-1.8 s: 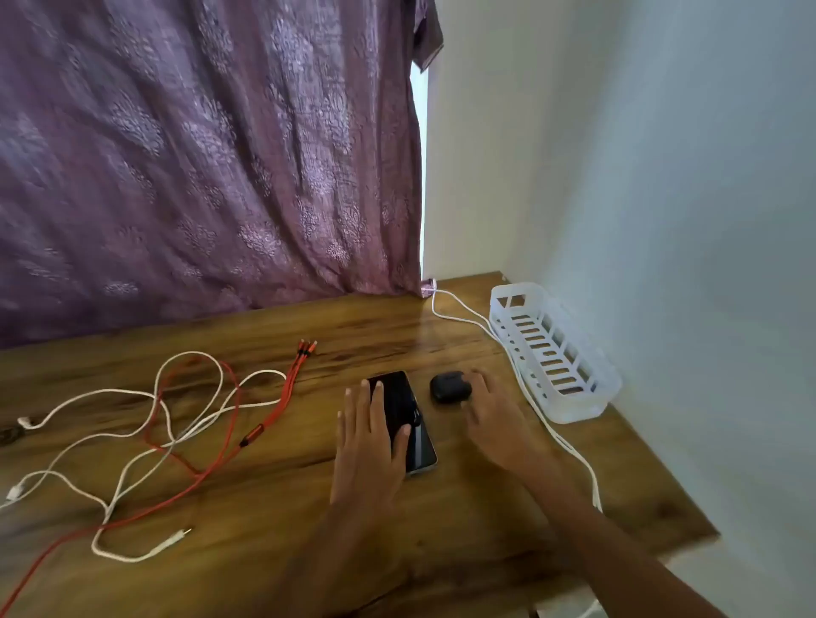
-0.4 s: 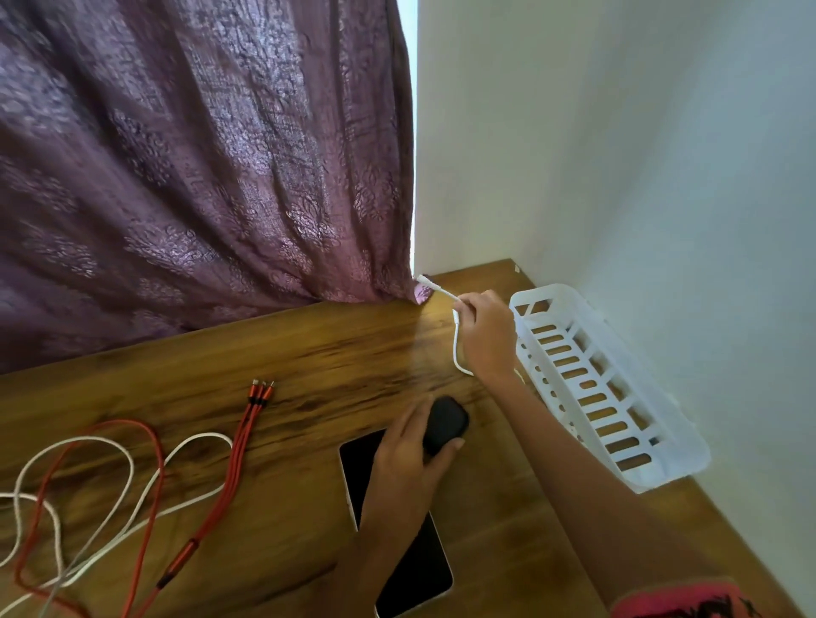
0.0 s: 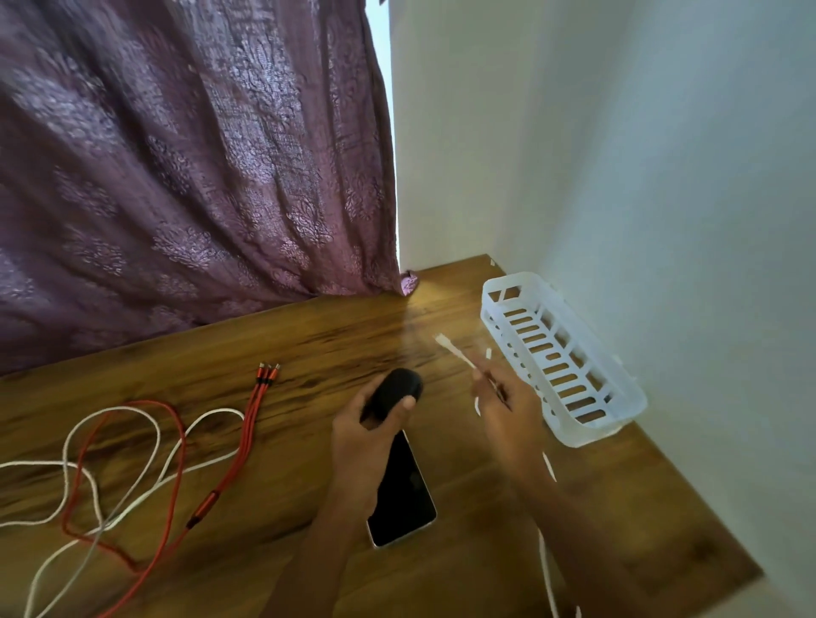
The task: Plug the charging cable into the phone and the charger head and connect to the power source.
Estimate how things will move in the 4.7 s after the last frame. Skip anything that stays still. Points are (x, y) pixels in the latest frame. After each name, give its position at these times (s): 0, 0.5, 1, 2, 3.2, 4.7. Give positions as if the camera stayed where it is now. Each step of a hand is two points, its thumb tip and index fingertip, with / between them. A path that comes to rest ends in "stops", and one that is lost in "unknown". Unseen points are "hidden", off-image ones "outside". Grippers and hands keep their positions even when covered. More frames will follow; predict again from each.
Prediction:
small black charging case: (395, 391) (397, 401) (396, 403) (414, 405) (433, 415) (433, 415)
black smartphone: (400, 491) (400, 491) (400, 491) (400, 491) (399, 472) (352, 399)
white charger cable: (469, 362) (470, 453) (466, 472) (472, 466) (492, 552) (492, 552)
white charger cable: (549, 468) (549, 468) (549, 468) (549, 468) (566, 506) (568, 607)
left hand: (415, 403)/(391, 373) (396, 411)/(392, 386) (403, 422)/(385, 383) (419, 426)/(404, 388) (388, 437)/(353, 412) (324, 394)/(336, 376)
right hand: (473, 368)/(468, 359) (458, 443)/(461, 434) (449, 448)/(452, 435) (445, 432)/(445, 425) (481, 400)/(484, 396) (425, 477)/(426, 448)

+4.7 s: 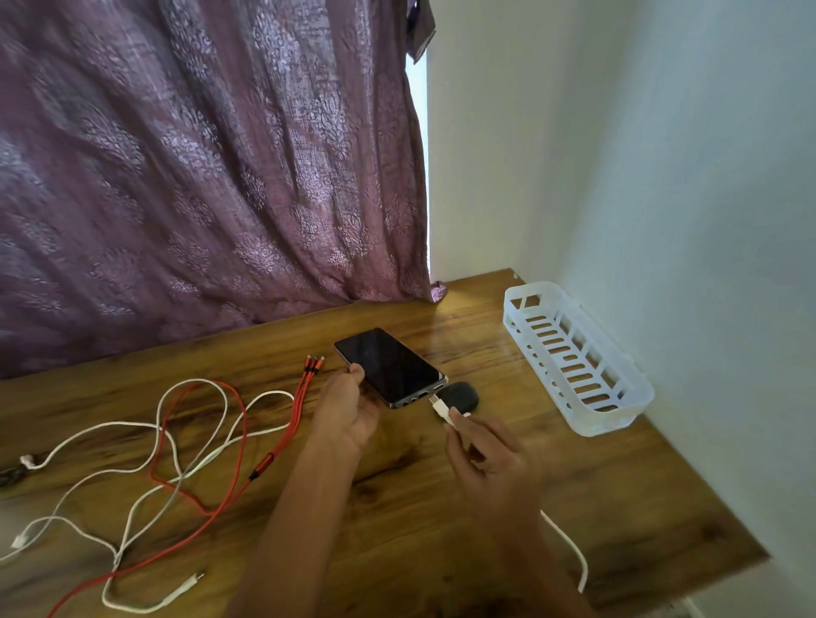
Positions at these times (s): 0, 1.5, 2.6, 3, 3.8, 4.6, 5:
black smartphone: (390, 367) (402, 383) (401, 436) (400, 425) (404, 449) stops
white charger cable: (569, 542) (463, 478) (458, 576) stops
left hand: (366, 366)/(377, 352) (377, 386)/(385, 363) (379, 438)/(381, 449) (416, 456)/(400, 430) outside/(682, 598) outside/(676, 586) outside/(680, 585)
right hand: (448, 427)/(449, 407) (434, 456)/(435, 458) (442, 462)/(437, 438) (461, 474)/(454, 455) outside outside outside

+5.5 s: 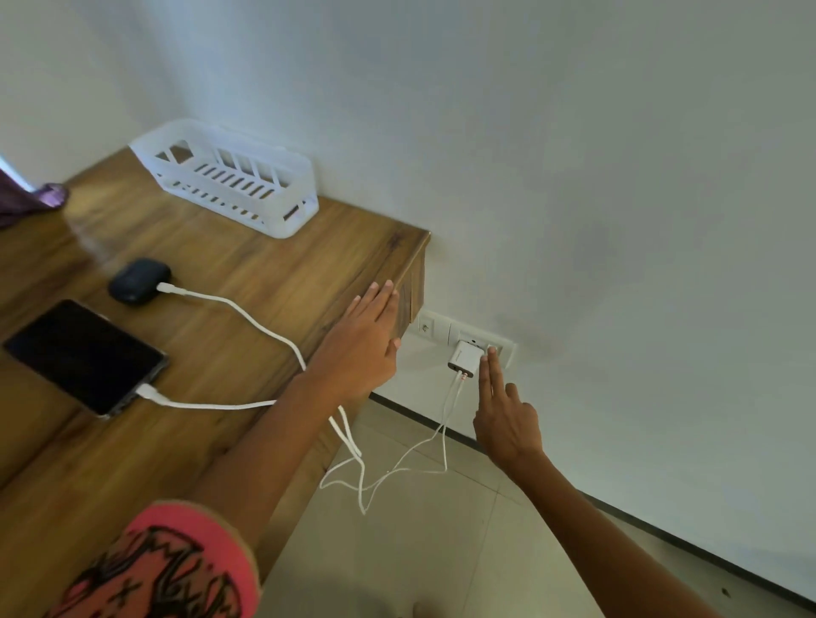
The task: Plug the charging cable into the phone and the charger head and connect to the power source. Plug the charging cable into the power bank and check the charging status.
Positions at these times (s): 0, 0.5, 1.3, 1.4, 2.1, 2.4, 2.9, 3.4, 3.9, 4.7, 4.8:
black smartphone: (85, 357) (85, 357) (46, 355) (49, 358) (30, 335) outside outside hidden hidden hidden hidden
white charger cable: (223, 406) (223, 406) (171, 396) (176, 400) (225, 424) (164, 384) outside outside outside outside outside
left hand: (396, 331)/(395, 279) (309, 401)/(274, 333) (24, 387)/(6, 378) (32, 388)/(18, 380) (6, 376)/outside outside outside outside outside outside outside
right hand: (485, 405)/(488, 353) (396, 421)/(416, 345) (121, 345)/(103, 333) (120, 344)/(102, 333) (109, 316)/(79, 312) (14, 241)/outside outside outside outside outside outside

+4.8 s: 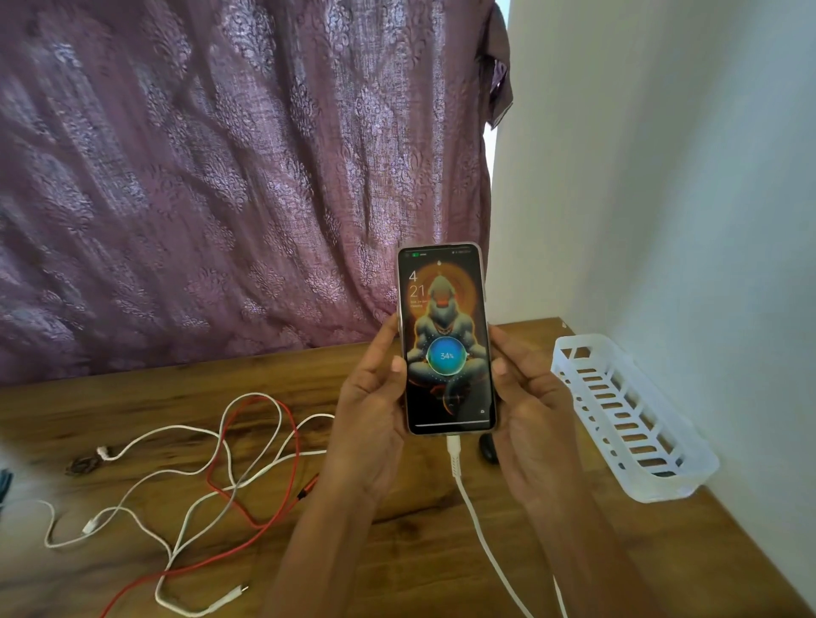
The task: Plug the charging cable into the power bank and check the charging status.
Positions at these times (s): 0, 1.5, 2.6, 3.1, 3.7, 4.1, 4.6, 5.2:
small black charging case: (487, 447) (487, 447) (501, 436) (515, 392) (538, 373) (541, 379) (544, 382) (525, 383)
black smartphone: (445, 338) (433, 479) (415, 480) stops
white charger cable: (560, 596) (560, 596) (560, 596) (545, 438) (616, 437) (658, 482) (682, 509) (614, 486)
white charger cable: (482, 538) (474, 617) (469, 610) stops
left hand: (408, 354)/(413, 309) (404, 483)/(401, 454) (497, 449)/(480, 414) (500, 418)/(490, 370) (520, 405)/(501, 337) (520, 410)/(503, 339) (520, 412)/(507, 340) (509, 412)/(496, 351)
right hand: (493, 359)/(482, 329) (467, 480)/(456, 461) (516, 458)/(505, 420) (525, 420)/(521, 371) (545, 403)/(547, 340) (548, 407)/(552, 341) (552, 408)/(556, 343) (532, 405)/(537, 351)

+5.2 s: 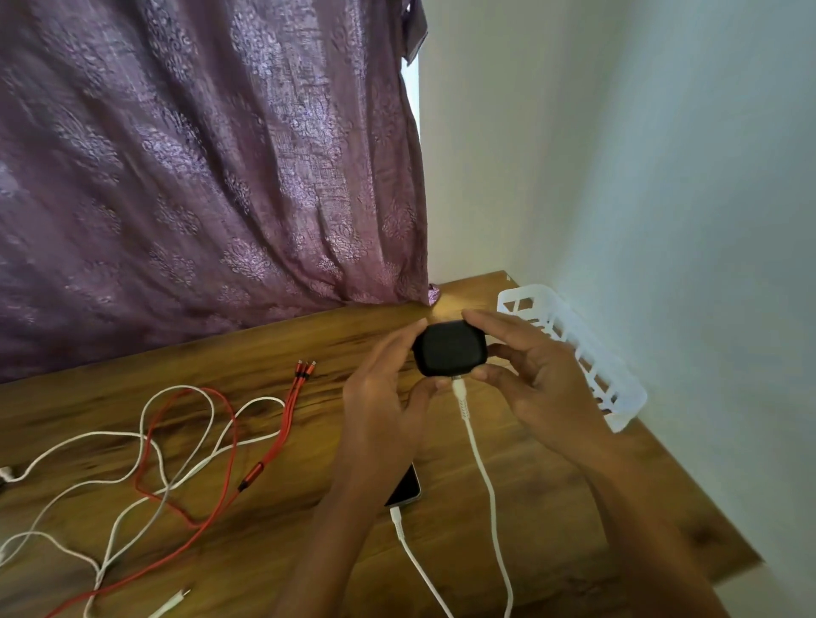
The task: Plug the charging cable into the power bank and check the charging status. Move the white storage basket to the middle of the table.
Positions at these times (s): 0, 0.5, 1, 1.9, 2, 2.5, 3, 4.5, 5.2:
small black charging case: (450, 348) (435, 395) (437, 408) stops
white charger cable: (491, 491) (477, 497) (452, 467) stops
white plastic storage basket: (580, 350) (580, 350) (580, 350) (560, 351) (561, 352) (544, 354) (366, 418) (289, 542) (277, 497)
left hand: (442, 377)/(424, 316) (434, 404)/(415, 370) (434, 414)/(417, 381) (562, 371)/(556, 367) (564, 373)/(561, 371) (533, 368)/(538, 363) (338, 445)/(362, 425) (234, 582)/(264, 540) (233, 531)/(258, 504)
right hand: (465, 368)/(464, 311) (454, 411)/(444, 376) (455, 419)/(445, 387) (612, 372)/(623, 356) (615, 374)/(628, 355) (590, 367)/(598, 353) (421, 416)/(424, 412) (343, 546)/(349, 543) (328, 495)/(332, 491)

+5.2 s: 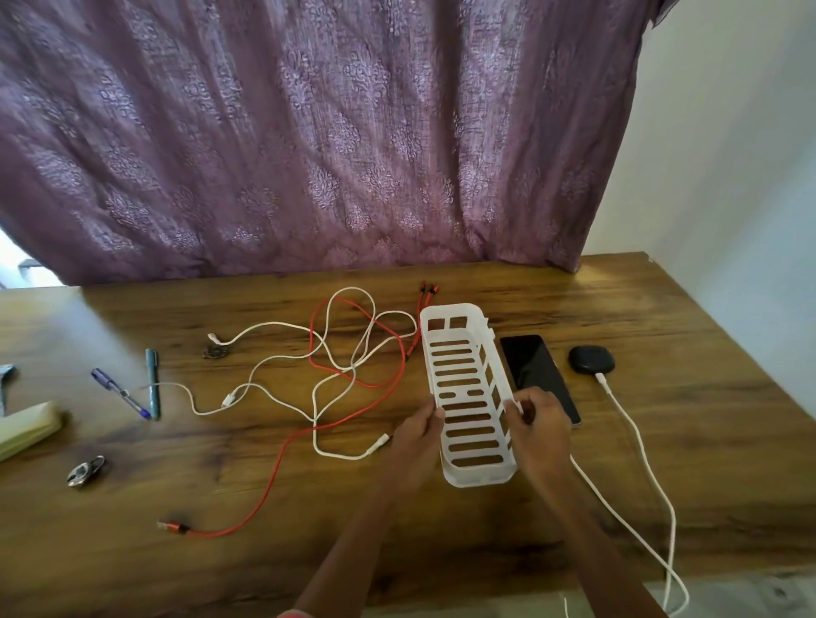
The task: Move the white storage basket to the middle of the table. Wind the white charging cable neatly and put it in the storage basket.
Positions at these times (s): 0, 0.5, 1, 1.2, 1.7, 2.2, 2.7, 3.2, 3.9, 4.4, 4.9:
loose white USB cable: (281, 357) (281, 357) (281, 357) (318, 360) (347, 362) (382, 340) (380, 325) (359, 317) (371, 337) (360, 330) (334, 324)
left hand: (442, 408)/(453, 395) (442, 402)/(452, 392) (319, 397)/(327, 371) (283, 409)/(290, 385) (268, 397)/(274, 361) (258, 330)/(253, 290) (298, 360)/(307, 355) (237, 278)/(237, 262) (287, 315)/(304, 319) (256, 292)/(264, 298) (237, 263)/(251, 266)
right hand: (511, 401)/(512, 400) (503, 392)/(519, 386) (343, 402)/(340, 374) (319, 414)/(314, 400) (311, 346)/(295, 350) (323, 297)/(307, 300) (343, 259)/(332, 263) (328, 309)/(318, 296) (282, 290)/(295, 299) (299, 278)/(283, 274) (289, 353)/(268, 318)

